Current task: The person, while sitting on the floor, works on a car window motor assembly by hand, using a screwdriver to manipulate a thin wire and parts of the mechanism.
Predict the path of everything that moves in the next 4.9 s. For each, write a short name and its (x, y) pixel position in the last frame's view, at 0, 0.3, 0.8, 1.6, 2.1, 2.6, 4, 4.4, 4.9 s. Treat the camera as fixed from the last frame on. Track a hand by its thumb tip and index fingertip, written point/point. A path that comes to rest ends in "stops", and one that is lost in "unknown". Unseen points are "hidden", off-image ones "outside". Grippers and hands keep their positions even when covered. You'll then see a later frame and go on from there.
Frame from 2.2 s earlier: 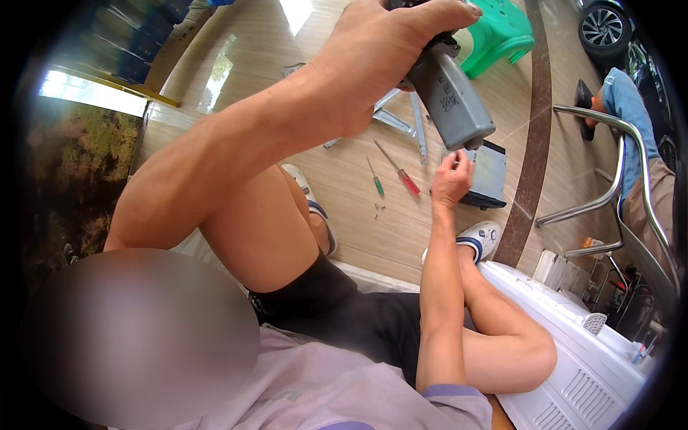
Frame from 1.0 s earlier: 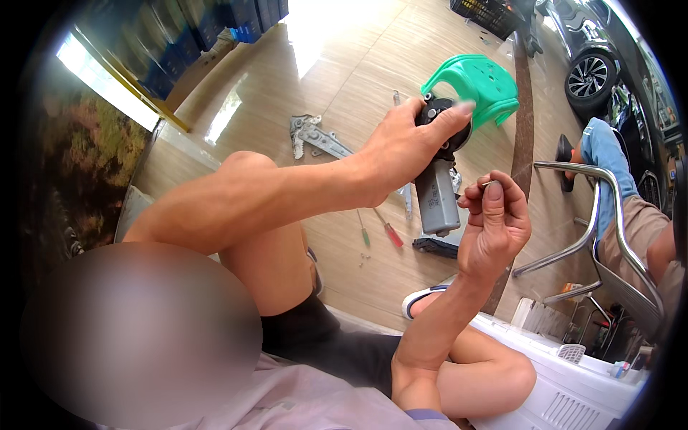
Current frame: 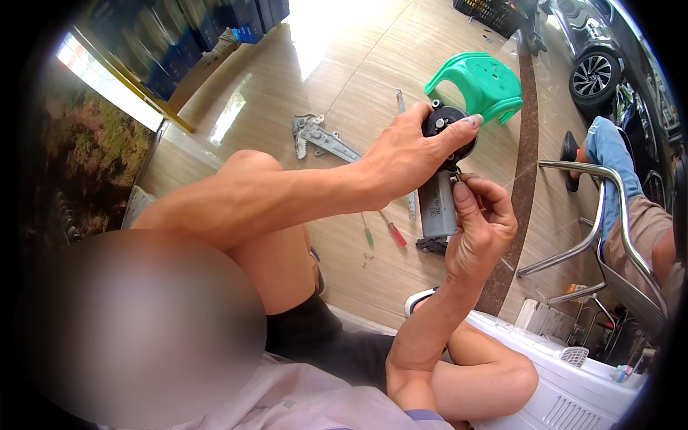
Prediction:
car window motor with black gearbox and silver body: (441, 169) (440, 172) (440, 173) (434, 163) (432, 163) (428, 165) (430, 168) (421, 162) (424, 160)
left hand: (477, 121)/(450, 138) (480, 127)/(451, 137) (482, 135)/(446, 135) (474, 128)/(438, 123) (473, 133)/(438, 125) (462, 132)/(432, 125) (469, 142)/(434, 128) (458, 129)/(425, 127) (463, 129)/(426, 122)
right hand: (459, 188)/(471, 179) (456, 187)/(467, 178) (454, 187)/(456, 179) (456, 175)/(447, 176) (449, 173)/(442, 174) (447, 172)/(435, 176) (453, 171)/(436, 180) (444, 168)/(427, 175) (442, 168)/(434, 171)

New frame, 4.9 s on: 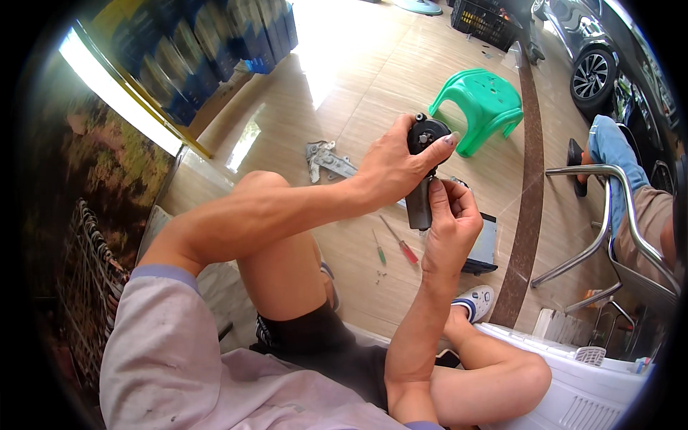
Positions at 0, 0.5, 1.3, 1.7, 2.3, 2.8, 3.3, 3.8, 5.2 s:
car window motor with black gearbox and silver body: (423, 174) (421, 173) (425, 174) (426, 174) (426, 175) (427, 175) (424, 177) (425, 173) (406, 139)
red-handled screwdriver: (400, 242) (400, 242) (400, 242) (400, 242) (400, 242) (400, 242) (400, 242) (400, 242) (473, 181)
left hand: (453, 141)/(423, 139) (452, 142)/(421, 134) (454, 146)/(424, 137) (457, 148)/(426, 137) (462, 149)/(425, 132) (458, 147)/(427, 137) (460, 159)/(420, 133) (451, 165)/(417, 130) (423, 85)/(414, 106)
right hand: (439, 180)/(433, 183) (438, 178)/(430, 184) (443, 177)/(434, 182) (441, 180)/(433, 184) (446, 178)/(435, 183) (443, 180)/(435, 182) (441, 180)/(431, 182) (455, 178)/(436, 177) (473, 191)/(482, 190)

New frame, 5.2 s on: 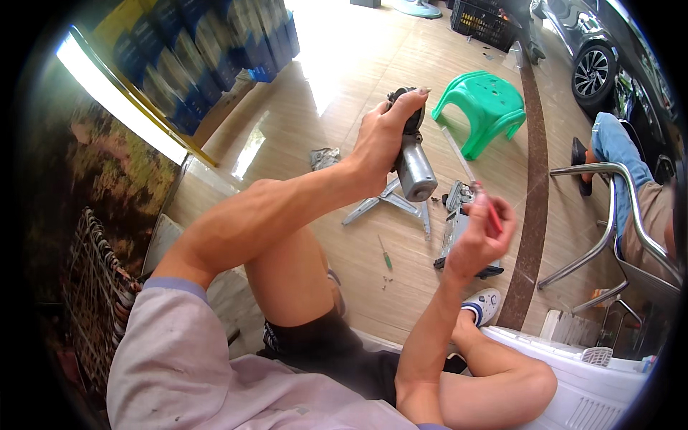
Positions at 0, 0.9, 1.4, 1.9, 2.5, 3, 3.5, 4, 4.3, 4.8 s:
car window motor with black gearbox and silver body: (409, 146) (408, 136) (410, 135) (408, 132) (406, 135) (405, 134) (402, 132) stops
red-handled screwdriver: (476, 186) (476, 215) (477, 214) (473, 210) (481, 209) (481, 207) (477, 202) (474, 199) stops
left hand: (424, 92)/(416, 112) (415, 81)/(407, 103) (418, 80)/(409, 104) (415, 78)/(406, 99) (420, 85)/(406, 99) (418, 83)/(405, 98) (417, 82)/(402, 96) (414, 83)/(399, 99) (417, 85)/(401, 99) (412, 79)/(396, 98)
right hand: (476, 195)/(485, 194) (491, 244)/(531, 240) (490, 243)/(527, 245) (486, 234)/(522, 240) (499, 235)/(531, 234) (507, 231)/(538, 225) (513, 230)/(539, 219) (494, 223)/(520, 216) (510, 228)/(530, 219) (492, 224)/(516, 210)

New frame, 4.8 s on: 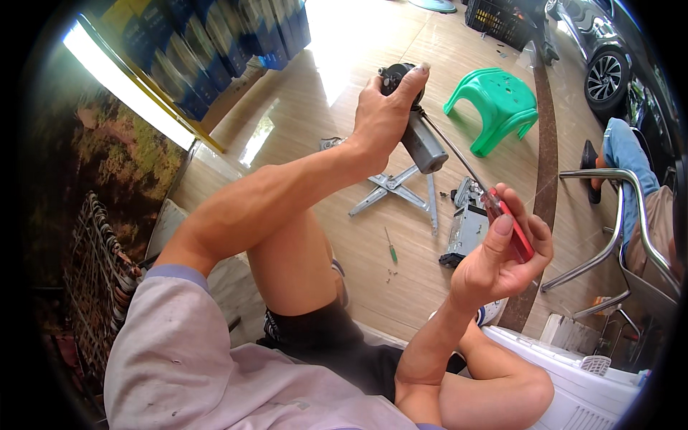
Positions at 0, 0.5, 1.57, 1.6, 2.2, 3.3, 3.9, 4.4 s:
car window motor with black gearbox and silver body: (414, 120) (412, 120) (412, 119) (412, 120) (412, 118) (399, 111) (418, 135) (429, 119)
red-handled screwdriver: (487, 192) (482, 191) (484, 188) (484, 188) (480, 188) (551, 227) hidden hidden
left hand: (428, 70)/(410, 88) (425, 70)/(408, 90) (425, 70)/(407, 87) (424, 70)/(407, 86) (429, 71)/(408, 86) (411, 62)/(405, 82) (439, 90)/(424, 108) (427, 67)/(424, 96)
right hand: (504, 221)/(528, 209) (493, 216)/(521, 214) (502, 214)/(530, 210) (503, 214)/(531, 210) (496, 212)/(524, 208) (567, 247)/(570, 246) (479, 228)/(487, 229) (478, 234)/(482, 237)

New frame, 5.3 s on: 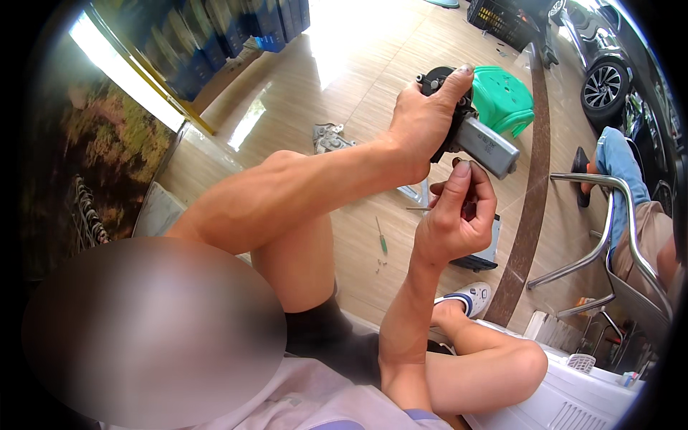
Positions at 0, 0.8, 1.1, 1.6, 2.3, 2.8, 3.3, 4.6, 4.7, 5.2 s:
car window motor with black gearbox and silver body: (467, 127) (481, 138) (485, 143) (487, 144) (486, 143) (484, 143) (487, 146) (476, 143) (472, 138) (469, 129)
red-handled screwdriver: (435, 209) (441, 208) (440, 210) (438, 211) (435, 215) (437, 215) (439, 213) (438, 234) (459, 225) (533, 243)
small metal screw: (460, 159) (477, 159) (478, 161) (473, 161) (470, 162) hidden hidden (470, 162) hidden hidden
left hand: (472, 70)/(458, 95) (488, 85)/(465, 103) (486, 85)/(479, 108) (487, 86)/(471, 104) (498, 91)/(465, 104) (495, 94)/(465, 103) (502, 97)/(464, 107) (485, 87)/(464, 103) (472, 84)/(466, 107) (468, 76)/(467, 102)
right hand: (460, 164)/(466, 162) (470, 166)/(475, 166) (474, 169)/(476, 168) (474, 169)/(476, 168) (477, 171)/(470, 171) (477, 164)/(463, 170) (478, 167)/(468, 168) (463, 165)/(457, 172) (484, 182)/(475, 186) (589, 247)/(604, 215)

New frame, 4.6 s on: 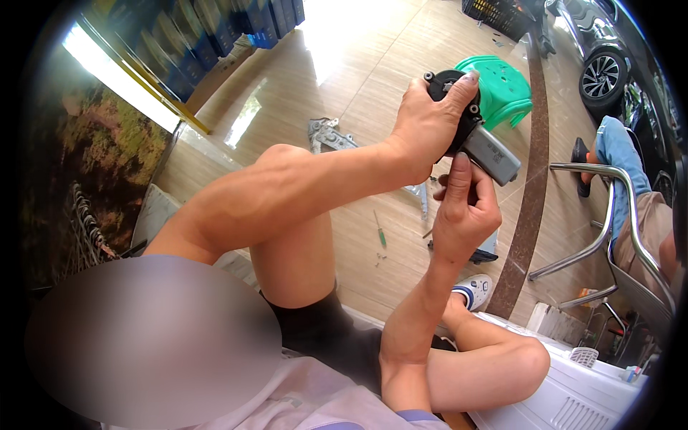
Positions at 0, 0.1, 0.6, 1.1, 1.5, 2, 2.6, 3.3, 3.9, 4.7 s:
car window motor with black gearbox and silver body: (471, 132) (467, 128) (464, 119) (479, 108) (464, 131) (451, 140) (458, 138) (464, 139) (467, 139) (472, 139)
red-handled screwdriver: (434, 227) (456, 217) (533, 235) (624, 217) (629, 232) (575, 221) (555, 214) (559, 216) (562, 215) (567, 217)
small metal screw: (462, 152) hidden hidden hidden hidden (452, 155) (456, 155) (463, 158) (468, 158) (476, 158)
left hand: (478, 75)/(458, 93) (465, 72)/(460, 97) (460, 65)/(461, 92) (468, 56)/(478, 82) (450, 94)/(457, 118) (437, 99)/(436, 118) (446, 93)/(449, 114) (452, 98)/(450, 116) (453, 94)/(461, 118) (458, 94)/(470, 121)
right hand: (459, 155)/(452, 163) (480, 173)/(471, 177) (590, 238)/(605, 205) (656, 125)/(644, 127) unknown

